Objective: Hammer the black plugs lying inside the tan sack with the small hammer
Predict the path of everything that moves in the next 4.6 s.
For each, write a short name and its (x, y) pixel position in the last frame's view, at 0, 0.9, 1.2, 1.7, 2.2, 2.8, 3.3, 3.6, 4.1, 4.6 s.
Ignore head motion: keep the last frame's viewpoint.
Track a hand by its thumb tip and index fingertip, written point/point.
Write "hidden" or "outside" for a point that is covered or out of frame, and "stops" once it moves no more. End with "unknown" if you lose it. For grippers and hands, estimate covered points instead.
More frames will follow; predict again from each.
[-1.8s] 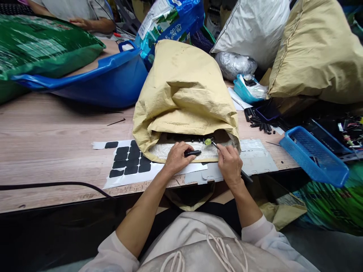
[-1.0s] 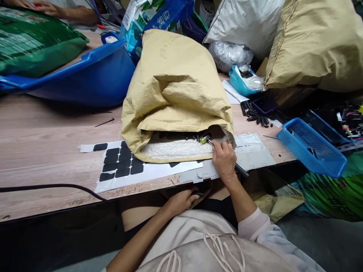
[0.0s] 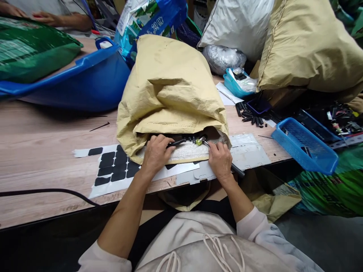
small hammer with yellow tip and black handle: (220, 156) (205, 163) (204, 164) (216, 160) (222, 158) stops
black plastic plug: (176, 143) (181, 152) (180, 151) (184, 151) (183, 153) hidden hidden hidden hidden hidden
left hand: (173, 146)/(175, 144) (183, 154)/(182, 152) (183, 154)/(182, 152) (182, 154)/(182, 151) (183, 156)/(184, 153) (187, 198)/(191, 188) (169, 142)/(167, 137) (164, 137)/(160, 134) (180, 151)/(180, 147) (182, 153)/(181, 150)
right hand: (211, 148)/(208, 143) (195, 156)/(188, 147) (196, 157)/(188, 149) (207, 152)/(202, 145) (213, 150)/(211, 144) stops

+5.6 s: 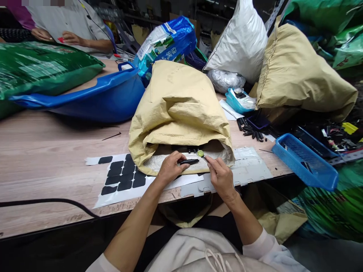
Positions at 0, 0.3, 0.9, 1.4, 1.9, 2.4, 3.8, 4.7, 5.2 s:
small hammer with yellow tip and black handle: (219, 173) (227, 171) (227, 171) (227, 171) (227, 171) (228, 172) (220, 175) (227, 171) (226, 172)
black plastic plug: hidden hidden hidden hidden hidden (186, 162) (187, 163) (202, 216) hidden
left hand: (187, 165)/(186, 162) (189, 165)/(187, 162) (192, 206)/(194, 201) (197, 180)/(198, 181) (180, 148)/(178, 148) (187, 163)/(186, 161) (187, 165)/(187, 162) (204, 220)/(203, 220) (193, 221)/(197, 208)
right hand: (210, 164)/(205, 157) (219, 161)/(215, 156) (218, 162)/(215, 156) (218, 162)/(215, 156) (218, 162)/(215, 156) (218, 162)/(215, 157) (210, 165)/(205, 159) (216, 163)/(213, 158) (216, 163)/(213, 158)

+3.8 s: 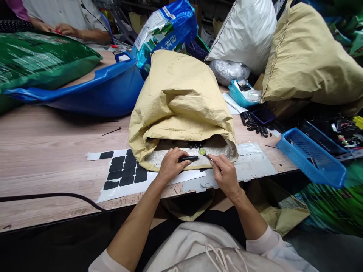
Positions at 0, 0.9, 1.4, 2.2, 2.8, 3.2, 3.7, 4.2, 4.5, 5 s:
small hammer with yellow tip and black handle: (222, 171) (229, 167) (229, 167) (229, 168) (228, 168) (228, 168) (215, 170) (226, 169) (230, 168) (230, 167)
black plastic plug: (188, 159) (204, 211) hidden hidden hidden hidden hidden hidden hidden hidden
black plastic plug: hidden hidden hidden hidden (192, 157) (192, 156) (188, 156) (192, 157) (189, 149) (203, 216)
left hand: (188, 161)/(188, 158) (206, 216)/(205, 215) (195, 215)/(199, 203) (176, 142)/(173, 140) (193, 160)/(191, 156) (190, 160)/(190, 157) (190, 159)/(190, 157) (190, 159)/(190, 157) (185, 148)/(182, 146) (197, 216)/(199, 214)
right hand: (213, 161)/(207, 154) (218, 159)/(215, 153) (219, 159)/(215, 154) (219, 159)/(215, 153) (218, 159)/(215, 153) (218, 158)/(212, 151) (205, 162)/(197, 156) (216, 160)/(210, 153) (220, 158)/(216, 152) (220, 158)/(216, 152)

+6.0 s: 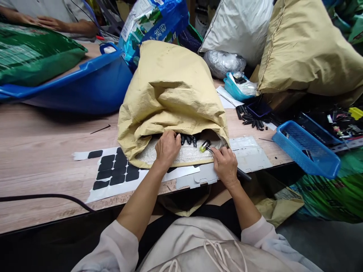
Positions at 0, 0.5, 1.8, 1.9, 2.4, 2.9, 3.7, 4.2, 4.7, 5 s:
small hammer with yellow tip and black handle: (225, 162) (225, 161) (211, 166) (214, 163) (226, 161) stops
black plastic plug: hidden (169, 150) (185, 154) (185, 154) (186, 154) (186, 154) (193, 194) hidden hidden hidden
left hand: (178, 135)/(177, 138) (170, 151)/(167, 152) (186, 156)/(187, 154) (186, 156)/(187, 153) (185, 157)/(188, 151) (186, 156)/(187, 153) (193, 194)/(198, 191) unknown
right hand: (215, 153)/(211, 148) (215, 154)/(211, 148) (200, 158)/(195, 153) (202, 157)/(197, 151) (213, 152)/(209, 148) stops

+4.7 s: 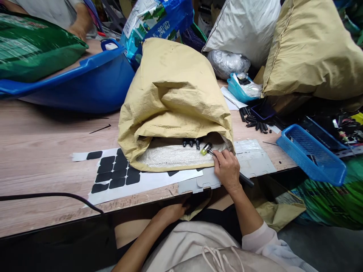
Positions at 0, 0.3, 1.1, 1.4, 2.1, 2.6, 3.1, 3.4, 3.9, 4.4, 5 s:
small hammer with yellow tip and black handle: (227, 166) (227, 166) (227, 166) (227, 166) (212, 166) (212, 169) (231, 163) (227, 164) stops
black plastic plug: (184, 142) (184, 142) (186, 156) (185, 156) (186, 155) (184, 156) (187, 157) (187, 156) (191, 164) hidden hidden
right hand: (216, 156)/(213, 151) (215, 156)/(213, 151) (216, 156)/(213, 151) (215, 156)/(213, 150) (200, 157)/(194, 151) (200, 160)/(195, 154) (217, 155)/(214, 151) stops

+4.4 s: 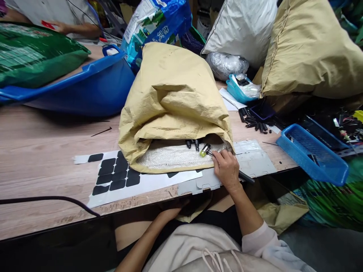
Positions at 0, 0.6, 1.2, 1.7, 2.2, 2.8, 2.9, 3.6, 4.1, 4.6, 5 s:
small hammer with yellow tip and black handle: (227, 165) (226, 166) (226, 166) (226, 165) (226, 165) (210, 170) (212, 168) (228, 165) (225, 165) stops
black plastic plug: (189, 144) (189, 144) (179, 153) (185, 158) (187, 157) (183, 157) (186, 157) (187, 157) (195, 176) hidden hidden
left hand: (194, 203)/(194, 197) (193, 157)/(191, 154) (178, 158)/(177, 156) (186, 162)/(185, 157) (185, 160)/(185, 156) (186, 160)/(185, 157) (186, 160)/(186, 156) (186, 161)/(185, 157) (194, 180)/(195, 179) (189, 211)/(194, 199) (186, 154)/(188, 155)
right hand: (214, 157)/(211, 152) (214, 157)/(211, 152) (214, 156)/(211, 152) (214, 156)/(212, 151) (214, 154)/(209, 149) (197, 161)/(190, 154) (199, 160)/(192, 152) (217, 154)/(213, 149) (214, 155)/(211, 149) stops

